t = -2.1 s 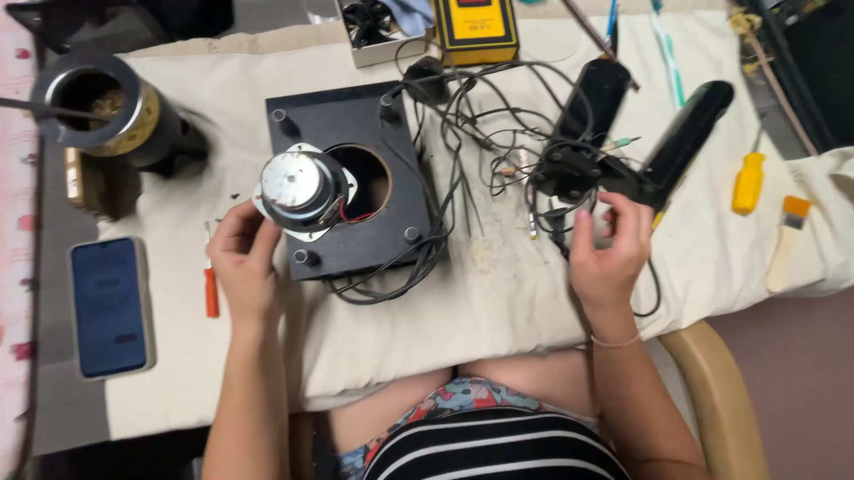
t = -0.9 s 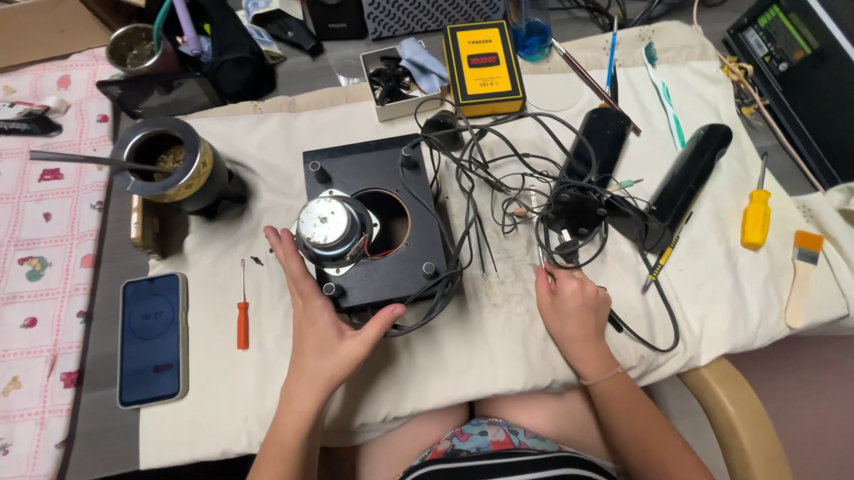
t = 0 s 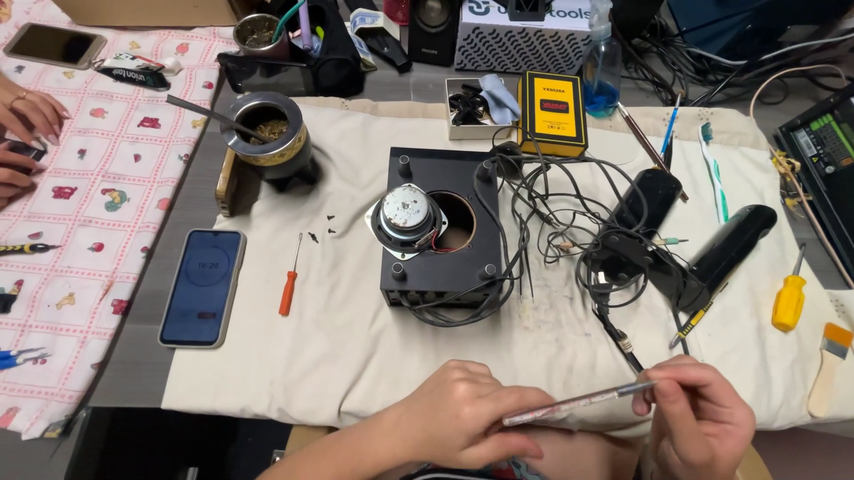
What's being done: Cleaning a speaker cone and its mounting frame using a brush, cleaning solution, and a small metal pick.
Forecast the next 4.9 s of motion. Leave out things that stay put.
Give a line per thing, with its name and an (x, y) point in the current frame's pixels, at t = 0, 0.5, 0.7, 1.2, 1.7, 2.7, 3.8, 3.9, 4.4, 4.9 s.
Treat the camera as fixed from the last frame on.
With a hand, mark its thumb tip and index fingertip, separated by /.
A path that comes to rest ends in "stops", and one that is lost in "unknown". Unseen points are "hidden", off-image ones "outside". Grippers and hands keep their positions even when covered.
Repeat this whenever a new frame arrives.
thin brush with clear glitter handle: (576, 403) (499, 394) (485, 397) (477, 392) (473, 393) (478, 195) (452, 210) (454, 216) (463, 255) (465, 251)
left hand: (539, 451)/(547, 402) (466, 373)/(486, 363) (454, 374)/(481, 358) (454, 383)/(477, 365) (443, 382)/(469, 367) (428, 261)/(356, 205) (419, 268)/(371, 210) (419, 269)/(371, 211) (415, 267)/(374, 213) (414, 263)/(374, 212)
right hand: (661, 377)/(654, 373) (550, 425)/(556, 426) (523, 425)/(518, 429) (520, 413)/(510, 404) (516, 412)/(515, 413) (460, 191)/(451, 193) (434, 211)/(424, 212) (431, 218)/(423, 221) (450, 245)/(442, 243) (459, 243)/(451, 241)

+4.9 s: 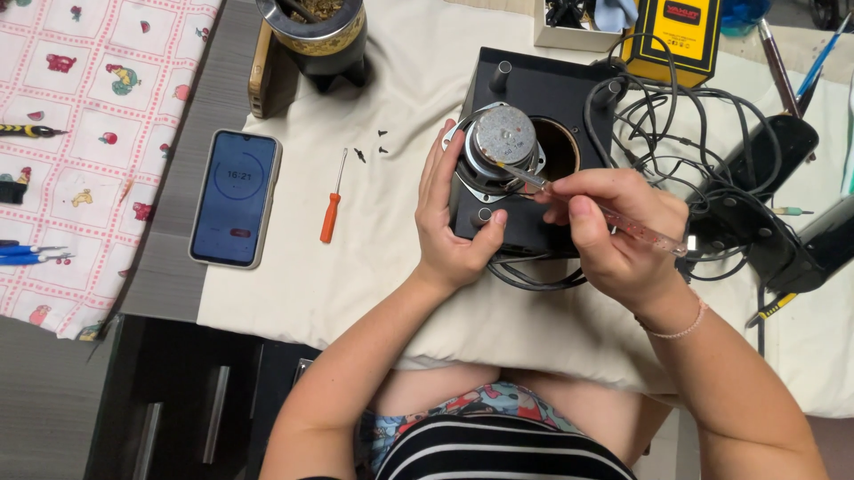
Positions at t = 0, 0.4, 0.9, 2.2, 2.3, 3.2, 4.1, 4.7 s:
thin brush with clear glitter handle: (587, 205) (600, 213) (631, 193) (577, 206) (569, 197) (593, 67) (614, 76) (575, 51)
right hand: (579, 193)/(562, 188) (591, 199)/(560, 181) (607, 174)/(572, 163) (527, 173)/(507, 173) (522, 165)/(500, 169) (536, 84)/(516, 99) (528, 95)/(522, 94) (497, 97)/(494, 96)

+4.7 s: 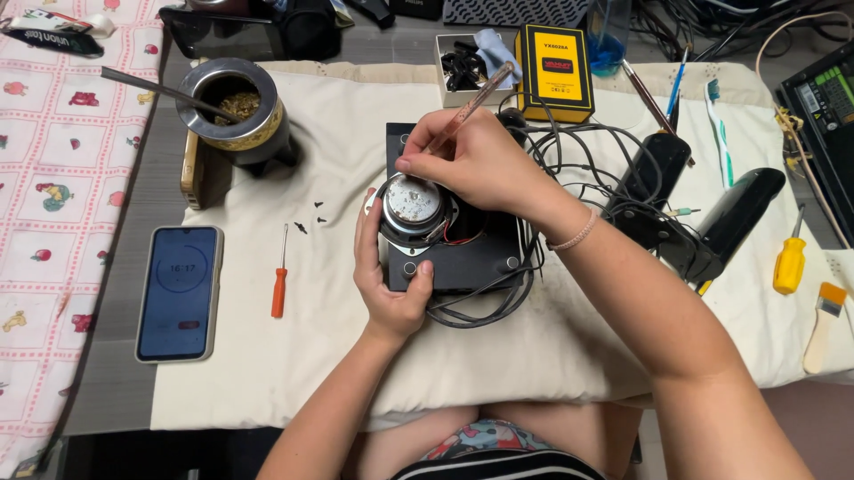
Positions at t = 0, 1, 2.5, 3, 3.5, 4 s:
thin brush with clear glitter handle: (454, 123) (475, 121) (607, 152) (589, 297) (586, 311) (586, 311)
spray bottle of blue cleaning solution: (607, 35) (607, 35) (607, 35) (607, 35) (617, 21) (625, 19)
left hand: (426, 263)/(373, 201) (429, 264)/(372, 201) (431, 264)/(378, 201) (442, 252)/(410, 189) (432, 284)/(369, 276) (431, 297)/(372, 206)
right hand: (405, 164)/(403, 163) (430, 166)/(425, 166) (568, 162)/(548, 183) (577, 317)/(594, 292) outside outside

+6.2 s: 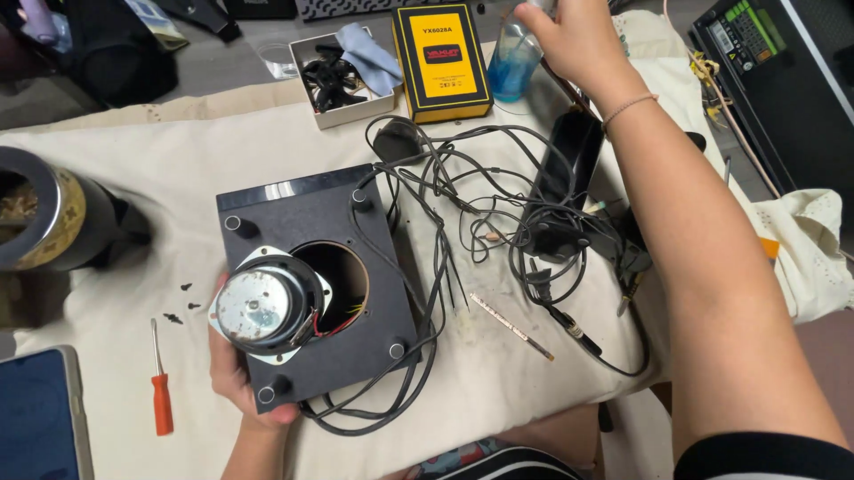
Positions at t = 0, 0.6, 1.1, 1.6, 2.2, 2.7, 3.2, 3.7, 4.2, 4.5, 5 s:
blue-handled brush: (578, 50) (578, 50) (590, 48) (632, 31) (679, 61) (169, 386) (127, 356) (159, 315) (182, 349) (190, 352) (141, 308)
right hand: (520, 12)/(541, 15) (628, 67)/(636, 64) (586, 46)/(597, 56) (632, 26)/(638, 40) (715, 49)/(695, 54) (270, 293)/(283, 299) (258, 270)/(279, 276) (267, 250)/(288, 257) (268, 281)/(287, 280) (260, 282)/(286, 295) (220, 271)/(247, 278)

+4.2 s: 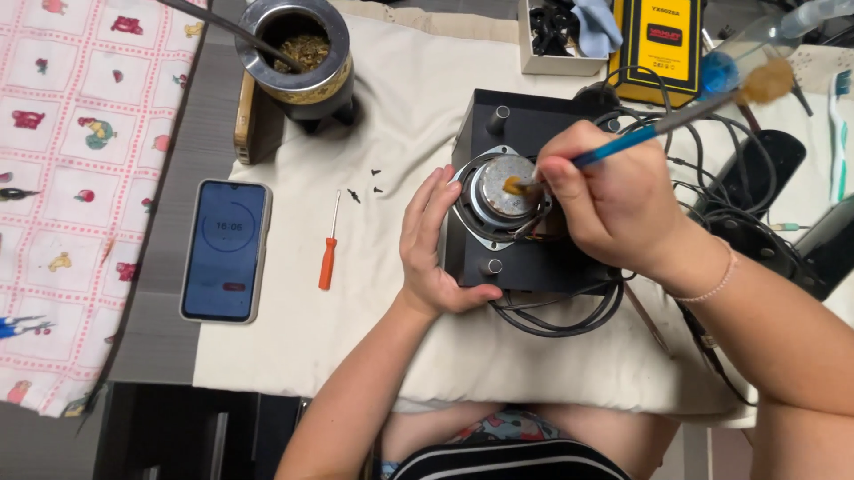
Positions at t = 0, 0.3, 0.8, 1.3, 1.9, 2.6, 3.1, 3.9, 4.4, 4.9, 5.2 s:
blue-handled brush: (632, 139) (642, 138) (603, 97) (609, 137) (629, 146) (637, 99) (585, 116) (584, 141) (550, 60) (638, 87) (615, 75)
left hand: (501, 293)/(454, 188) (510, 305)/(456, 185) (508, 305)/(457, 186) (505, 302)/(455, 184) (501, 296)/(455, 185) (497, 291)/(453, 186) (501, 292)/(458, 189) (526, 227)/(514, 149) stops
right hand: (557, 154)/(550, 165) (554, 152)/(548, 177) (527, 131)/(522, 151) (534, 162)/(531, 179) (554, 168)/(549, 183) (563, 121)/(559, 139) (532, 141)/(528, 155) (500, 200)/(496, 196) (497, 153)/(502, 161) (546, 161)/(542, 166) (523, 157)/(523, 159)

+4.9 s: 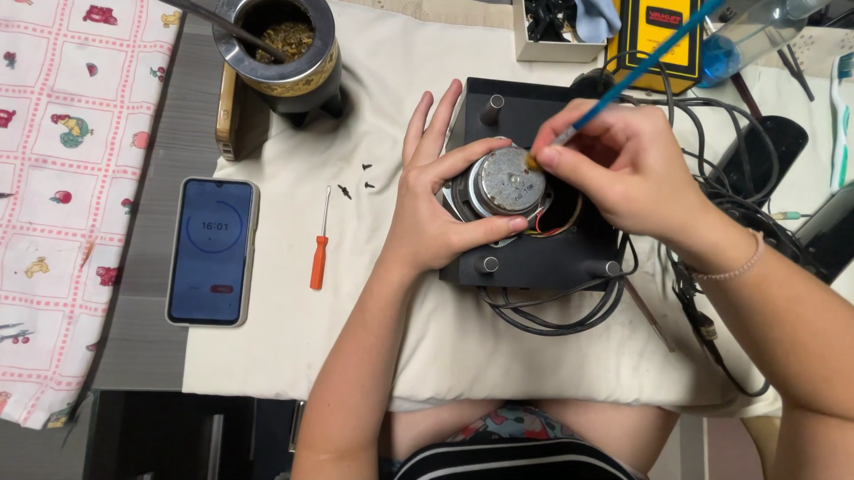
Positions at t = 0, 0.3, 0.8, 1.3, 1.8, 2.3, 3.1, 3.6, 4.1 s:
blue-handled brush: (638, 72) (614, 59) (637, 88) (558, 46) (609, 76) (578, 70) (653, 119) (600, 102) (653, 67)
right hand: (541, 153)/(537, 159) (516, 150)/(516, 152) (514, 172)/(519, 172) (485, 160)/(493, 162) (505, 162)/(507, 168) (487, 162)/(491, 157) (526, 176)/(529, 179) (497, 180)/(501, 181) (579, 119)/(582, 128)

